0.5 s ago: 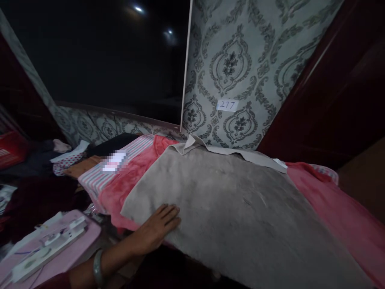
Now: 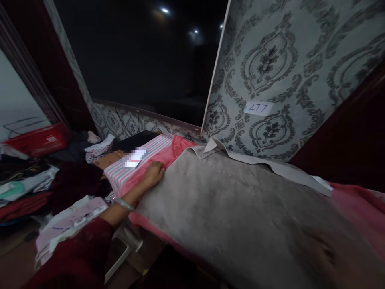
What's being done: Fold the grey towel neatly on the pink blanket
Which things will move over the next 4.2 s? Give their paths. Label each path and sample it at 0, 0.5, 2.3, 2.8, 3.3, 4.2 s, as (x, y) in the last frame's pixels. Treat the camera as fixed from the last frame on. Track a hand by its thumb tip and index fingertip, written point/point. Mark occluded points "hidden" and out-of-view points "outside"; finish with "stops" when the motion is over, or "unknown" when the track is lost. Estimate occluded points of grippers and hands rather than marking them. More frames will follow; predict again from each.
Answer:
grey towel: (241, 215) (241, 215) (241, 215) (240, 180) (239, 178) (237, 176)
left hand: (164, 169)/(166, 168) (174, 152)/(172, 153) (184, 137)/(184, 135) (201, 145)/(202, 144) (203, 143)/(203, 143) (203, 142)/(204, 144)

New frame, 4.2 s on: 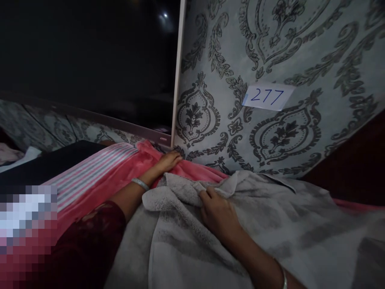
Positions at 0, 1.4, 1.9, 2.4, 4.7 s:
grey towel: (247, 237) (242, 235) (241, 234) (241, 233) (227, 234)
left hand: (180, 159)/(182, 161) (167, 156)/(163, 156) (186, 175)/(187, 176) (184, 163)/(183, 166) (173, 146)/(180, 154)
right hand: (208, 205)/(201, 201) (209, 193)/(202, 172) (207, 194)/(200, 181) (215, 190)/(211, 183) (229, 136)/(225, 128)

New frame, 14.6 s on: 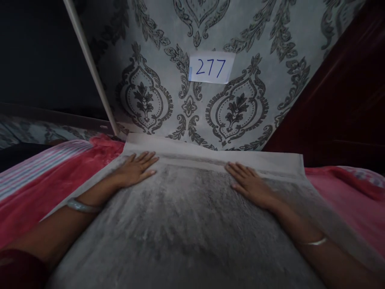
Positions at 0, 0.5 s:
left hand: (155, 172)/(158, 160) (141, 161)/(140, 153)
right hand: (230, 184)/(225, 168) (288, 182)/(287, 175)

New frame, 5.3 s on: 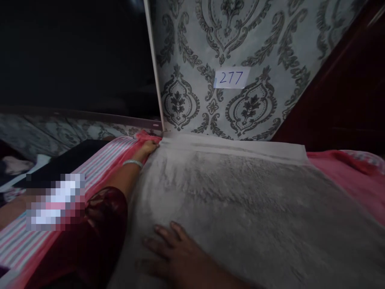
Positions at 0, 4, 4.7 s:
grey towel: (238, 215) hidden (210, 199)
left hand: (158, 147)/(158, 148) (205, 182)/(202, 168) (204, 182)/(200, 167)

